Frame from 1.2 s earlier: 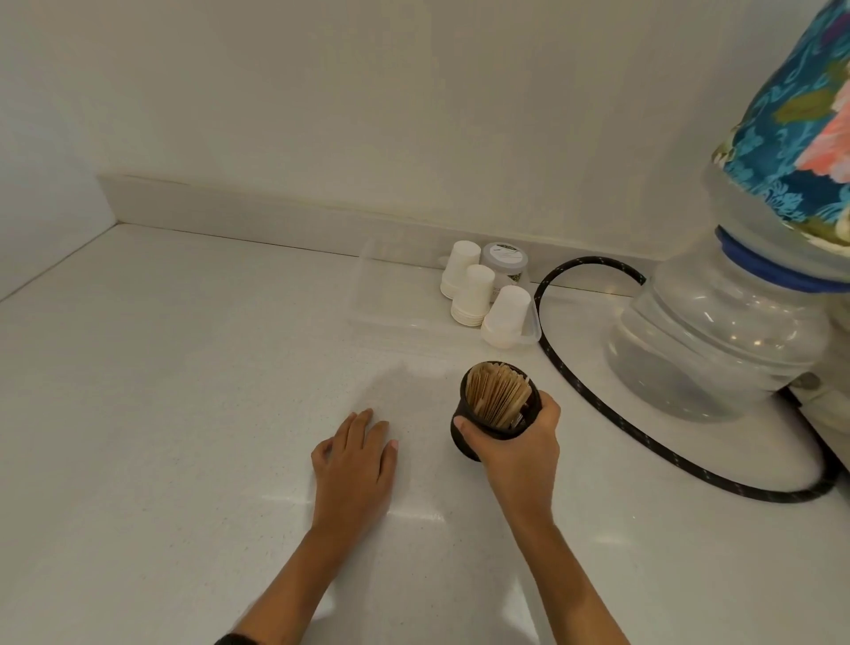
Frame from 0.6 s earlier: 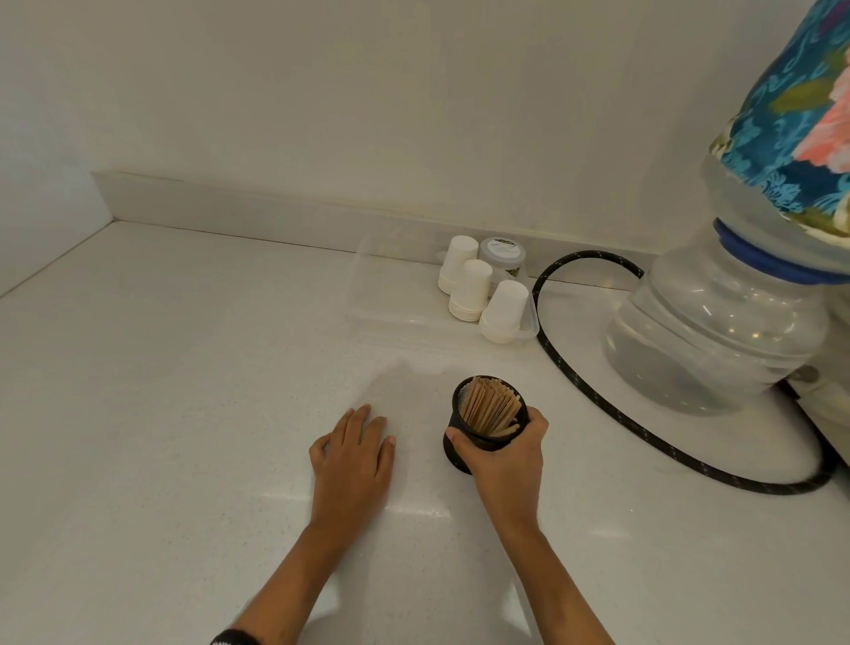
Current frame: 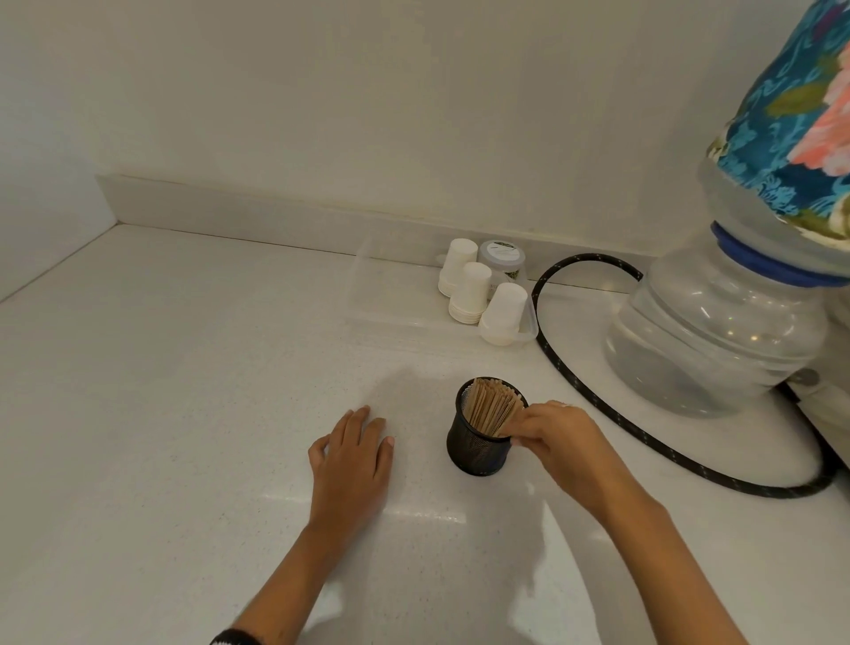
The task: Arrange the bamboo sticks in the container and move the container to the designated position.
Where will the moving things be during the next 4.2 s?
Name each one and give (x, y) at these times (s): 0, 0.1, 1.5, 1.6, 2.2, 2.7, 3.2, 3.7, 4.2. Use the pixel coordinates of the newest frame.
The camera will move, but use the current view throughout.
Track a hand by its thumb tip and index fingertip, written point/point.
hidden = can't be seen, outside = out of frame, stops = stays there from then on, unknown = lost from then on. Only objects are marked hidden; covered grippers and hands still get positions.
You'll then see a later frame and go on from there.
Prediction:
black cup of bamboo sticks: (485, 427) (485, 427) (459, 420) (453, 425) (445, 423) (445, 423) (446, 422) (437, 417) (417, 268)
left hand: (384, 443)/(381, 426) (385, 444)/(381, 426) (383, 443)/(380, 425) (384, 445)/(379, 424) (371, 440)/(374, 423) (371, 440)/(372, 424) (371, 441)/(373, 424) (370, 436)/(376, 415) (310, 332)/(306, 315)
right hand: (509, 428)/(489, 418) (515, 419)/(499, 415) (428, 441)/(492, 374) (423, 447)/(484, 381) (460, 435)/(458, 429) (461, 379)/(466, 362) (406, 447)/(480, 375) (405, 437)/(475, 377) (389, 277)/(452, 232)

